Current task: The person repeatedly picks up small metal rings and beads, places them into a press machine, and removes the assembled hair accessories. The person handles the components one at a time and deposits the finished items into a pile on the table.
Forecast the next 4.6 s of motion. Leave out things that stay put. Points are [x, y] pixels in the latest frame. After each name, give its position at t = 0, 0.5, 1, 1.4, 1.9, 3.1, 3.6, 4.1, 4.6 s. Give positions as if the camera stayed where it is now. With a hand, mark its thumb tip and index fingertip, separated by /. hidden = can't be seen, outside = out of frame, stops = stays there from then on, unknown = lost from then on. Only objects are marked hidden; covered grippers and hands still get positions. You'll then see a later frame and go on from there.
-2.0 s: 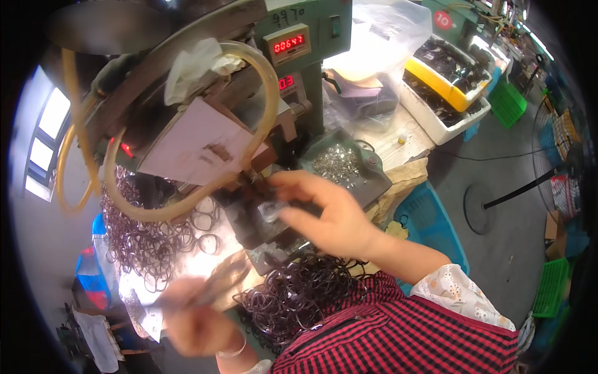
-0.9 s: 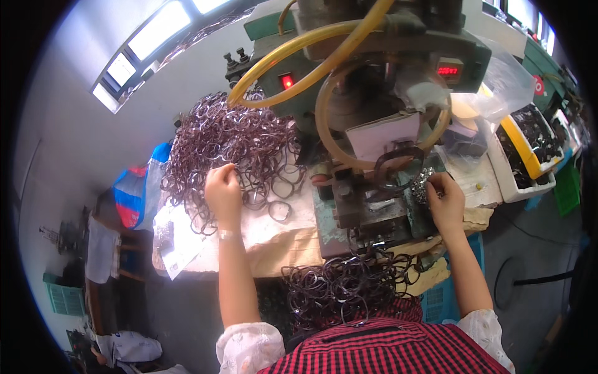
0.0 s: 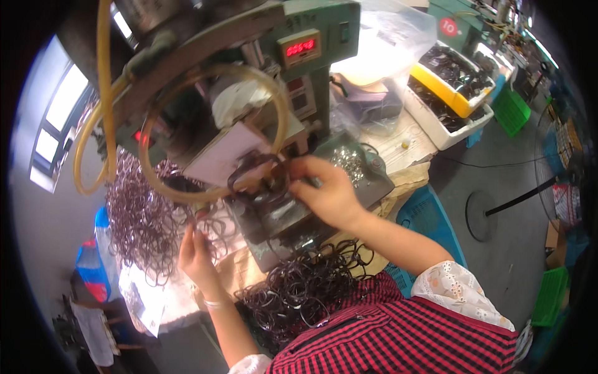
dark purple eyeglass frame: [207, 227] [174, 256] [257, 188] [271, 175] [271, 175] hidden hidden hidden hidden
dark purple eyeglass frame: hidden hidden hidden hidden hidden [155, 261] [260, 189] [263, 178] [263, 178]
left hand: [197, 236]/[191, 226] [168, 261]/[153, 243] [259, 221]/[267, 210] [286, 246]/[279, 229] [216, 292]/[212, 288] [168, 270]/[154, 253] [261, 221]/[271, 207] [213, 256]/[209, 246] [204, 260]/[200, 266]
right hand: [294, 189]/[290, 171] [283, 202]/[278, 171] [349, 175]/[350, 168] [340, 172]/[344, 158] [349, 167]/[349, 163] [288, 209]/[283, 182] [349, 170]/[350, 166] [369, 172]/[370, 166] [372, 177]/[372, 172]

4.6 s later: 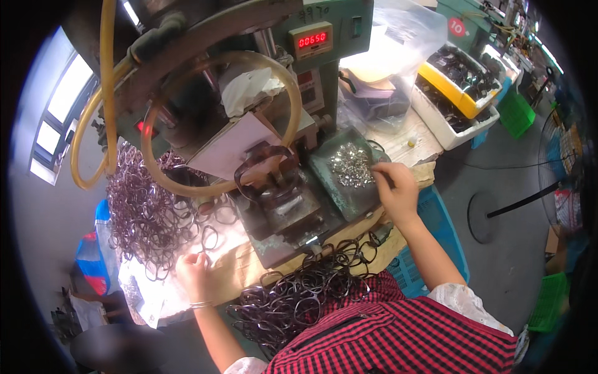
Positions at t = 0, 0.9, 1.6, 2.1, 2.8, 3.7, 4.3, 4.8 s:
dark purple eyeglass frame: [206, 243] [184, 238] [239, 208] [260, 179] [300, 150] [300, 150] hidden hidden
dark purple eyeglass frame: hidden hidden hidden hidden hidden [213, 229] [185, 259] [264, 178]
left hand: [205, 255]/[201, 261] [175, 240]/[169, 229] [251, 232]/[260, 223] [263, 214]/[273, 204] [231, 327]/[226, 318] [204, 230]/[201, 232] [205, 260]/[200, 248] [268, 218]/[278, 201]
right hand: [377, 173]/[377, 169] [288, 193]/[285, 168] [345, 172]/[350, 164] [352, 164]/[354, 160] [347, 164]/[346, 156] [294, 185]/[290, 168] [357, 178]/[358, 162] [355, 160]/[355, 156]

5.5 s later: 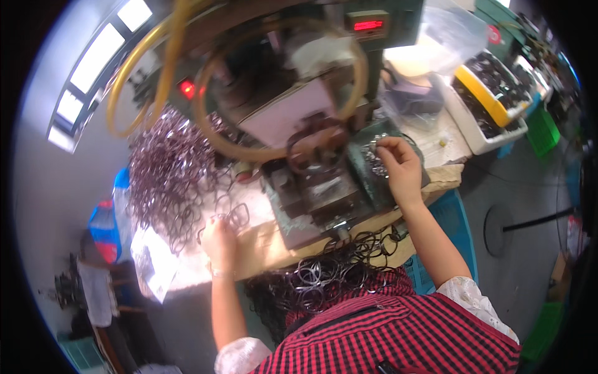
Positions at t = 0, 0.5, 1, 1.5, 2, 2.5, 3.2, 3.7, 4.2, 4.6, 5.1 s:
dark purple eyeglass frame: [230, 217] [214, 213] [228, 196] [261, 184] [315, 152] [330, 142] [330, 142] hidden hidden hidden hidden
dark purple eyeglass frame: hidden hidden hidden hidden hidden hidden [222, 210] [219, 199] [303, 157] [310, 148] [309, 149]
left hand: [231, 226]/[227, 227] [208, 217]/[201, 203] [221, 202]/[213, 190] [280, 206]/[289, 197] [299, 195]/[315, 180] [213, 189]/[216, 188] [210, 201]/[209, 200] [195, 201]/[190, 192] [297, 192]/[308, 185] [284, 201]/[292, 190] [212, 191]/[213, 186]
right hand: [380, 151]/[380, 146] [397, 184]/[396, 175] [329, 170]/[330, 144] [370, 160]/[370, 146] [384, 154]/[384, 149] [388, 160]/[388, 153] [364, 172]/[361, 160] [325, 173]/[325, 147] [381, 164]/[384, 155] [366, 154]/[367, 151] [379, 160]/[379, 152]

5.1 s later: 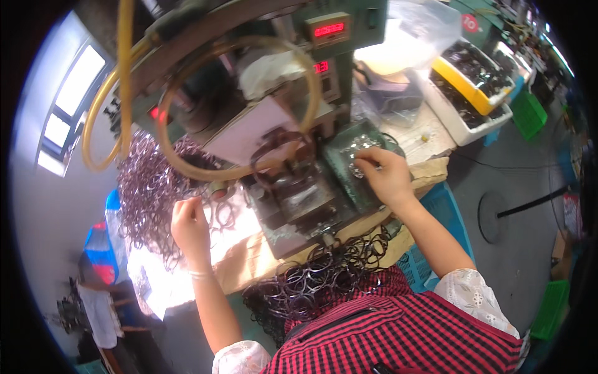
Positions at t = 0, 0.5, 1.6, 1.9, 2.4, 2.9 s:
dark purple eyeglass frame: hidden [213, 220] [268, 173] [288, 158] stops
left hand: [198, 207]/[198, 202] [207, 225]/[203, 215] [274, 204]/[285, 194] [282, 202]/[290, 191] [208, 219]/[210, 217] [217, 230]/[215, 225]
right hand: [359, 162]/[359, 154] [384, 183]/[382, 175] [365, 163]/[367, 154] [360, 161]/[368, 149] [370, 154]/[373, 150] [391, 169]/[390, 163]

